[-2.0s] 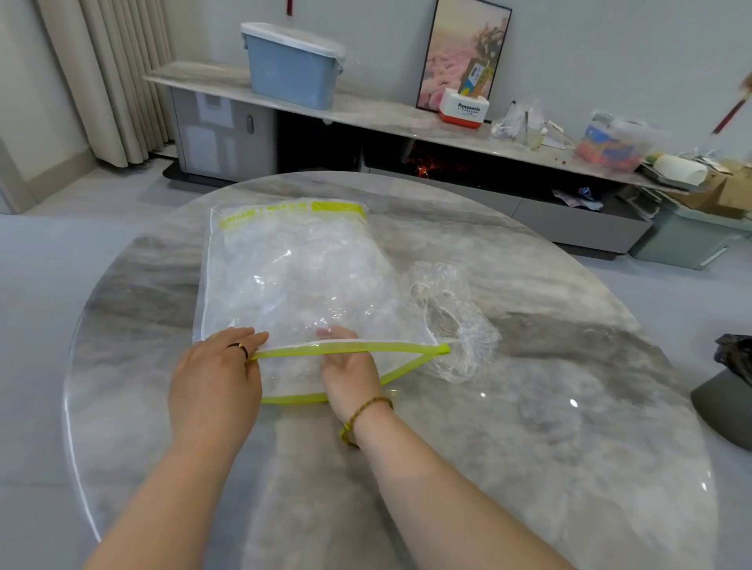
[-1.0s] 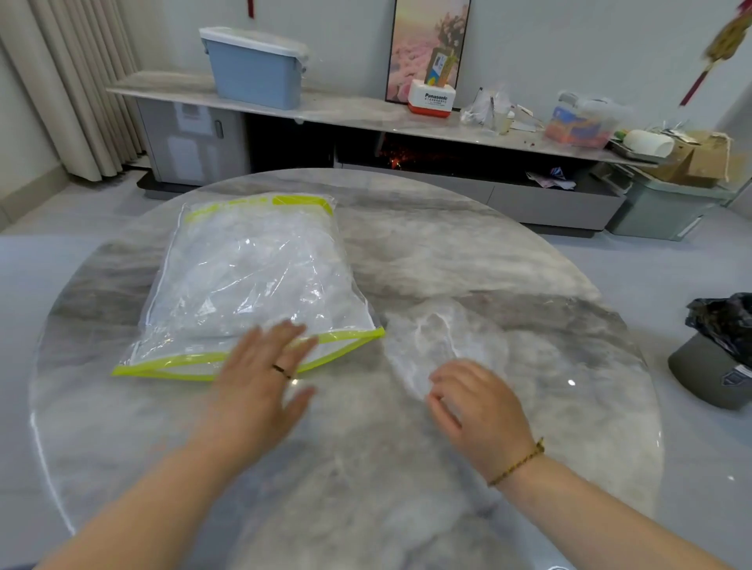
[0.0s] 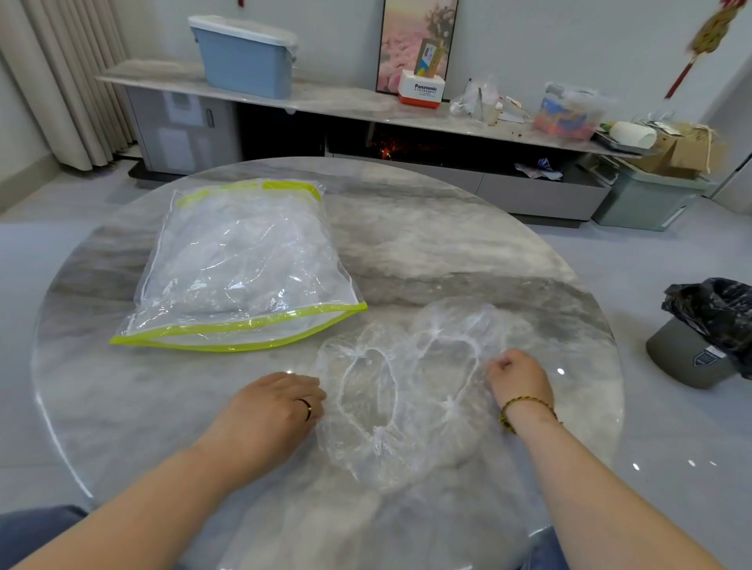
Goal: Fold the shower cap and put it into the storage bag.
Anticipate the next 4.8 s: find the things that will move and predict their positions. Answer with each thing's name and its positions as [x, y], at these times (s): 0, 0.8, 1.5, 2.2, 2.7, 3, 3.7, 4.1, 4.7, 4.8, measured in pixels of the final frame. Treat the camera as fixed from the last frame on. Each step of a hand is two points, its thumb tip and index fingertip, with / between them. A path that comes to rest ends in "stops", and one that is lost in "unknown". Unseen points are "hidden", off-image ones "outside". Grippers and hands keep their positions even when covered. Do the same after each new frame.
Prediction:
clear plastic shower cap: [370, 405] [350, 398] [348, 406] [330, 428] [338, 420] [344, 407] [350, 384] [344, 387] [348, 400] [349, 398]
left hand: [329, 390]/[308, 427] [293, 390]/[295, 408] [347, 390]/[342, 400] [309, 377]/[300, 401] [326, 393]/[301, 406] [356, 481]/[349, 432] [329, 383]/[322, 373] [342, 428]/[330, 404] [322, 368]/[293, 395] [335, 373]/[304, 384]
right hand: [496, 357]/[490, 366] [395, 422]/[398, 443] [354, 390]/[355, 372] [374, 430]/[371, 450] [358, 517]/[344, 452] [370, 436]/[372, 450] [377, 404]/[376, 366] [366, 424]/[354, 367] [376, 380]/[378, 365] [378, 380]/[382, 356]

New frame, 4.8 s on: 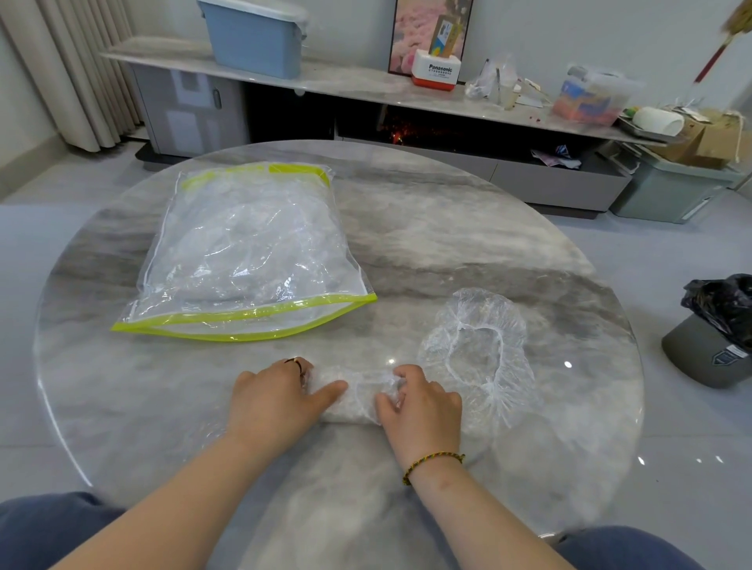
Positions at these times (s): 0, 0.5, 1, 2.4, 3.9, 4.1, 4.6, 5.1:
clear plastic shower cap: [356, 394] [361, 371] [343, 358] hidden hidden hidden hidden hidden
clear plastic shower cap: [477, 356] [477, 356] [477, 356] [477, 356] [371, 390] [362, 394] [363, 401] [364, 404]
left hand: [342, 367]/[310, 377] [355, 378]/[309, 378] [214, 328]/[198, 288] [232, 314]/[230, 288] [322, 370]/[313, 387] [304, 361]/[298, 357] [364, 384]/[352, 391] [347, 374]/[345, 395]
right hand: [387, 375]/[391, 350] [357, 365]/[383, 352] [352, 362]/[357, 351] [323, 335]/[320, 324] [428, 390]/[436, 415] [418, 372]/[415, 393] [371, 374]/[364, 392] [404, 397]/[410, 409]

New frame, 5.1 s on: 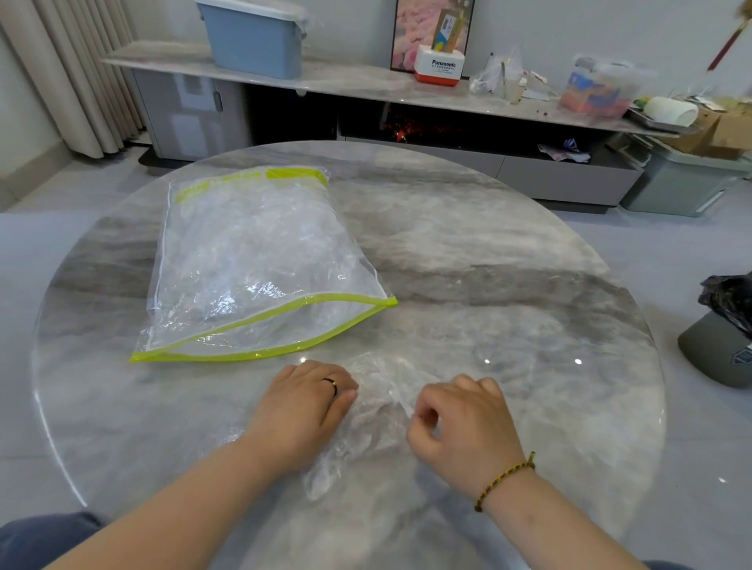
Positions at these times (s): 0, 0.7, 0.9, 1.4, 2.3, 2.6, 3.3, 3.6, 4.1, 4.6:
clear plastic shower cap: [370, 417] [373, 402] [380, 398] [382, 386] [381, 377] [377, 372] [374, 397] [378, 400] [387, 379] [277, 347]
left hand: [352, 387]/[351, 408] [356, 421]/[359, 410] [377, 473]/[381, 431] [390, 398]/[368, 385] [354, 373]/[341, 345] [365, 380]/[350, 353] [358, 367]/[331, 389] [384, 382]/[356, 358] [392, 381]/[354, 373] [186, 341]/[181, 306]
right hand: [412, 412]/[419, 424] [414, 480]/[385, 431] [410, 443]/[393, 439] [404, 364]/[405, 395] [413, 372]/[417, 354] [365, 435]/[362, 412] [399, 377]/[406, 390] [405, 379]/[409, 382] [386, 371]/[398, 374] [300, 341]/[309, 334]

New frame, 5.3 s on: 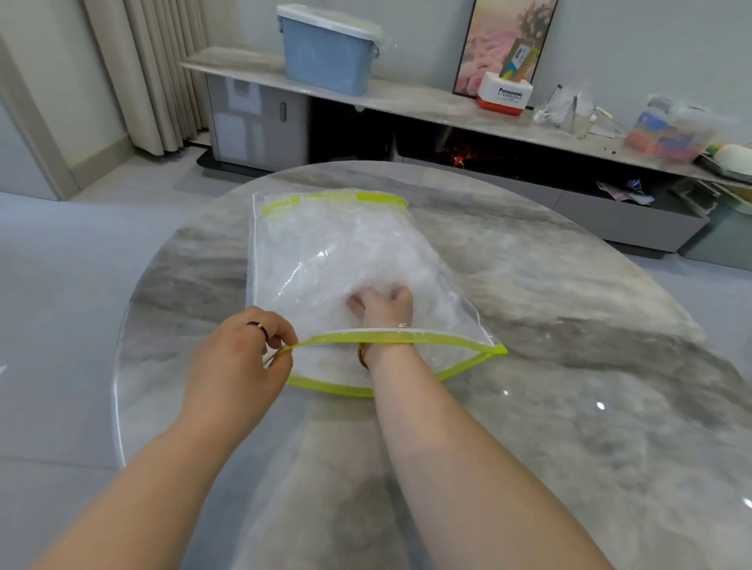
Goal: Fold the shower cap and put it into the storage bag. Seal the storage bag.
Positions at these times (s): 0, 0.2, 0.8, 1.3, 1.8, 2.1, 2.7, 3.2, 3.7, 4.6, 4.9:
clear storage bag with green zipper: [350, 288] [353, 292] [357, 296] [377, 283] [589, 211] [620, 250] [628, 242] [620, 244] [587, 255] [602, 260] [613, 267]
left hand: [281, 344]/[300, 346] [291, 357]/[302, 334] [265, 368]/[243, 312] [261, 262]/[271, 248] outside unknown
right hand: [355, 292]/[380, 281] [362, 323]/[392, 299] [483, 347]/[516, 324] [512, 328]/[489, 301] outside outside outside outside outside outside outside

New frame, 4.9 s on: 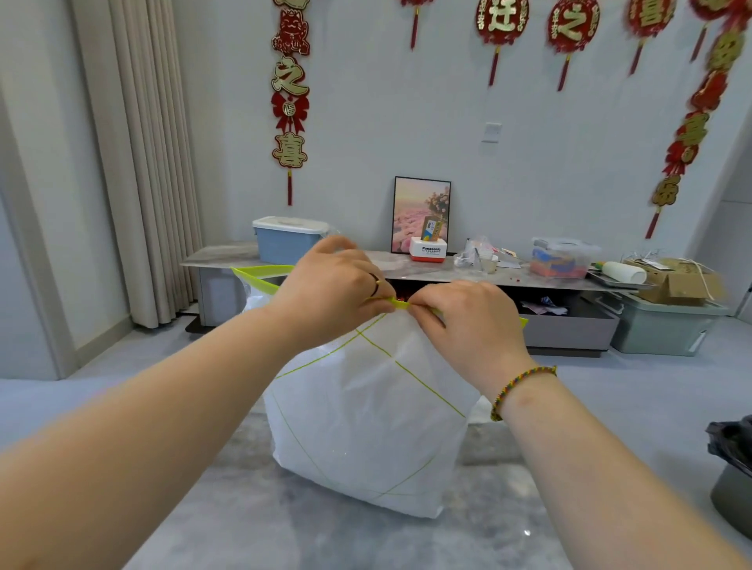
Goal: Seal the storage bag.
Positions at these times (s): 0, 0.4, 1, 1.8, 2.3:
clear storage bag with green zipper: [368, 390] [376, 403] [379, 439] [362, 438] [349, 425]
left hand: [395, 301]/[377, 312] [260, 304]/[254, 306] [208, 312]/[227, 355] [306, 440]/[292, 401] [326, 452]/[296, 418]
right hand: [409, 313]/[412, 322] [444, 317]/[443, 336] [461, 347]/[452, 362] [407, 443]/[438, 401] [391, 447]/[413, 415]

